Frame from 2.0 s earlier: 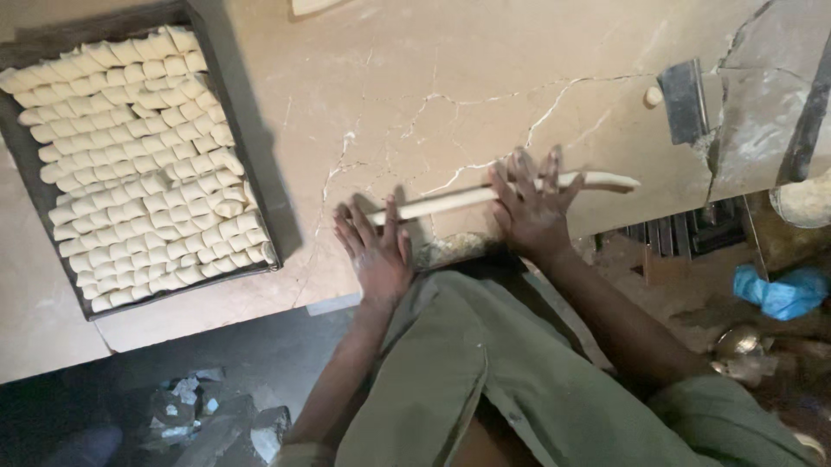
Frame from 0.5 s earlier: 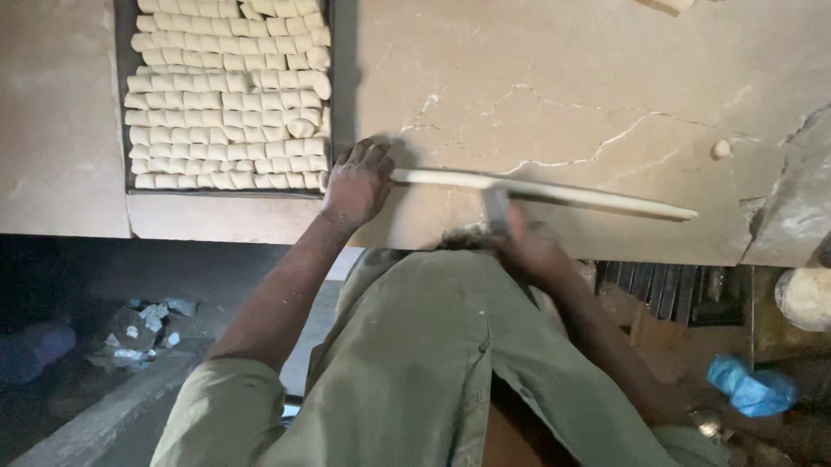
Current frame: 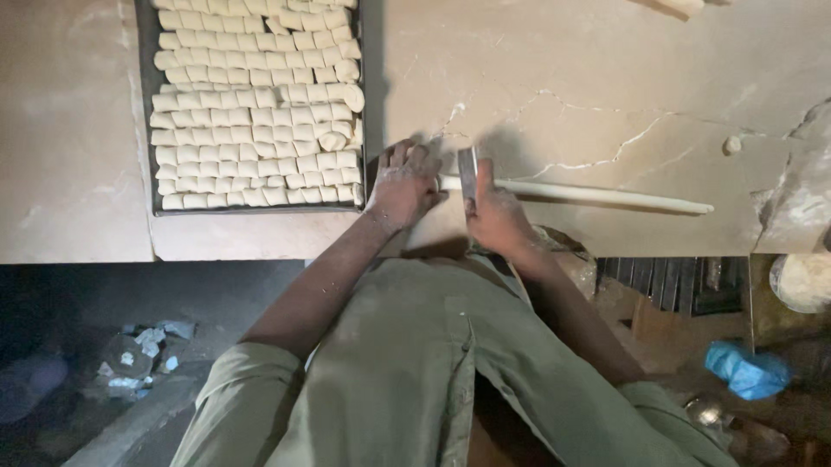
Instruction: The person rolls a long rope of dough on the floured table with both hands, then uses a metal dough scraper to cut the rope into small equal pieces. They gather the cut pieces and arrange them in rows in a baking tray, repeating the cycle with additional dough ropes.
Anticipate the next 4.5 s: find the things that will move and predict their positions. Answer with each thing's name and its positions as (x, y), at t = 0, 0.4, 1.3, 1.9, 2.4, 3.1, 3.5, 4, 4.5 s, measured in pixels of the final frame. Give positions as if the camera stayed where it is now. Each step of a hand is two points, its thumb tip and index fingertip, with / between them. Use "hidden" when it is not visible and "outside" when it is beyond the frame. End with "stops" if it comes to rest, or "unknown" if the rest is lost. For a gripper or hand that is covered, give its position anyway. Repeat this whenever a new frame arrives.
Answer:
metal dough scraper: (467, 176) (480, 179) (562, 189) (601, 193) (642, 195) (676, 204) (741, 215) (741, 195) (742, 186)
long dough rope: (552, 192) (562, 192) (561, 193) (579, 196) (559, 192) (581, 193) (590, 194) (592, 192) (597, 187)
left hand: (440, 199)/(439, 168) (462, 195)/(465, 168) (528, 204)/(529, 174) (576, 210)/(578, 181) (605, 214)/(602, 192) (648, 216)/(645, 196) (675, 226)/(682, 196) (678, 229)/(691, 195) (730, 176)/(735, 157)
right hand: (466, 207)/(477, 166) (489, 205)/(507, 160) (558, 211)/(574, 173) (602, 219)/(619, 190) (636, 222)/(654, 195) (673, 226)/(695, 199) (728, 241)/(754, 214) (728, 210)/(744, 196) (742, 170)/(747, 161)

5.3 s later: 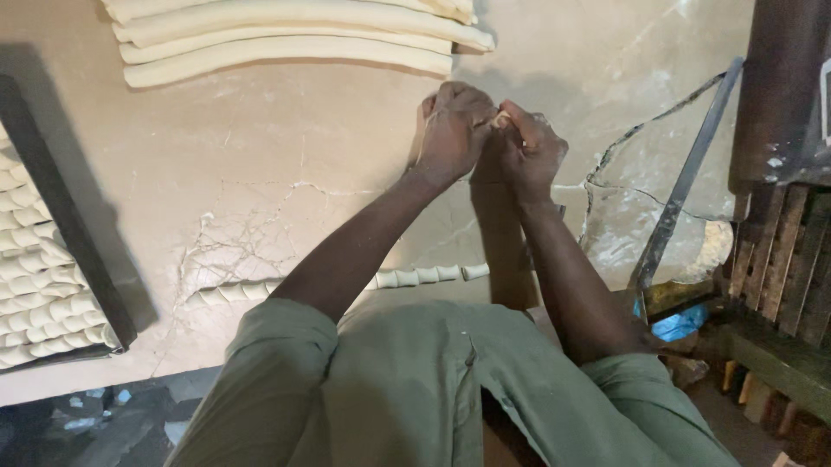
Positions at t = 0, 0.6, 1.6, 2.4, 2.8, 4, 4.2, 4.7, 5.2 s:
long dough rope: (383, 279) (383, 279) (72, 229) outside stops
small dough lump: (500, 121) (475, 119) (322, 184) (322, 184) (322, 184) (322, 184) (322, 184) (12, 167) hidden
short strip of cut dough pieces: hidden hidden (409, 282) (409, 282) (432, 281) outside hidden hidden hidden
left hand: (493, 124)/(497, 113) (270, 199)/(259, 169) (82, 238)/(61, 207) (102, 251)/(60, 208) (409, 302)/(421, 260) (91, 262)/(54, 219) (82, 257)/(59, 214) outside (112, 154)/(68, 101)
right hand: (497, 114)/(496, 91) (451, 143)/(473, 93) (147, 241)/(131, 217) (242, 298)/(241, 262) (463, 270)/(472, 249) (64, 215)/(60, 200) (219, 174)/(219, 140) (48, 175)/(11, 148) (212, 129)/(223, 63)

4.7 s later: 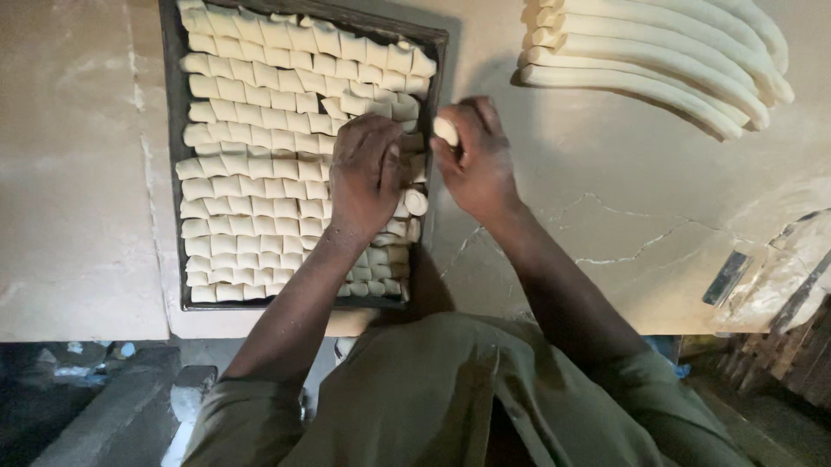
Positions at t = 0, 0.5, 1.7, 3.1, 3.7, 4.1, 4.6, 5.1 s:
long dough rope: (639, 84) (639, 84) (582, 256) (567, 286) (587, 225) (565, 282) (593, 224) (574, 267)
left hand: (389, 153)/(397, 132) (576, 150)/(596, 104) (612, 278)/(632, 244) (502, 317)/(519, 282) (554, 205)/(542, 156) (562, 315)/(562, 280) (599, 189)/(587, 148) (547, 307)/(549, 270)
right hand: (439, 141)/(445, 114) (574, 139)/(625, 92) (653, 252)/(684, 217) (616, 321)/(635, 291) (697, 219)/(734, 187) (637, 321)/(667, 288) (698, 225)/(746, 195) (710, 260)/(756, 247)

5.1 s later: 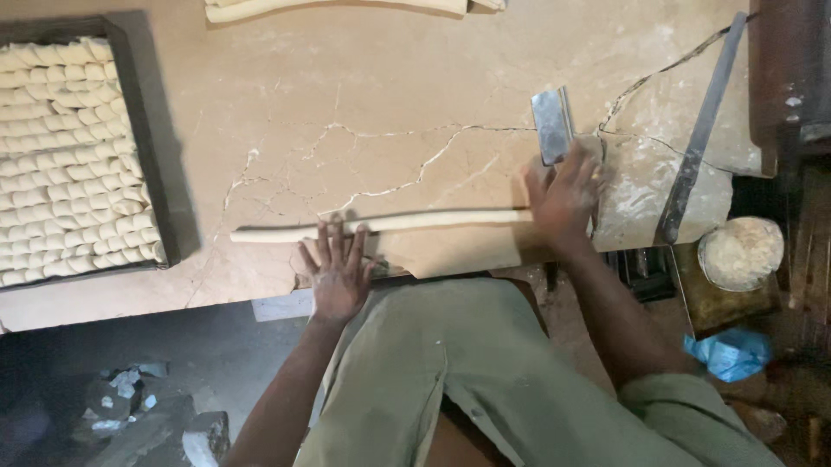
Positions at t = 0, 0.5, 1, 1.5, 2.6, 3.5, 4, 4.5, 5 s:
metal dough scraper: (552, 126) (415, 192) (258, 221) (295, 218) (375, 213) (433, 207) (476, 207) (518, 202) (550, 210)
long dough rope: (413, 221) (372, 209) (361, 215) (369, 212) stops
left hand: (374, 263)/(359, 223) (255, 229)/(250, 214) (255, 232)/(246, 205) (285, 233)/(282, 214) (354, 227)/(354, 204) (419, 224)/(419, 189) (450, 224)/(448, 187) (481, 225)/(478, 192) (514, 223)/(514, 201)
right hand: (524, 170)/(576, 142) (406, 214)/(426, 190) (281, 249)/(280, 205) (314, 240)/(317, 197) (380, 230)/(388, 192) (441, 225)/(450, 194) (472, 224)/(488, 191) (508, 224)/(517, 188) (542, 236)/(570, 197)

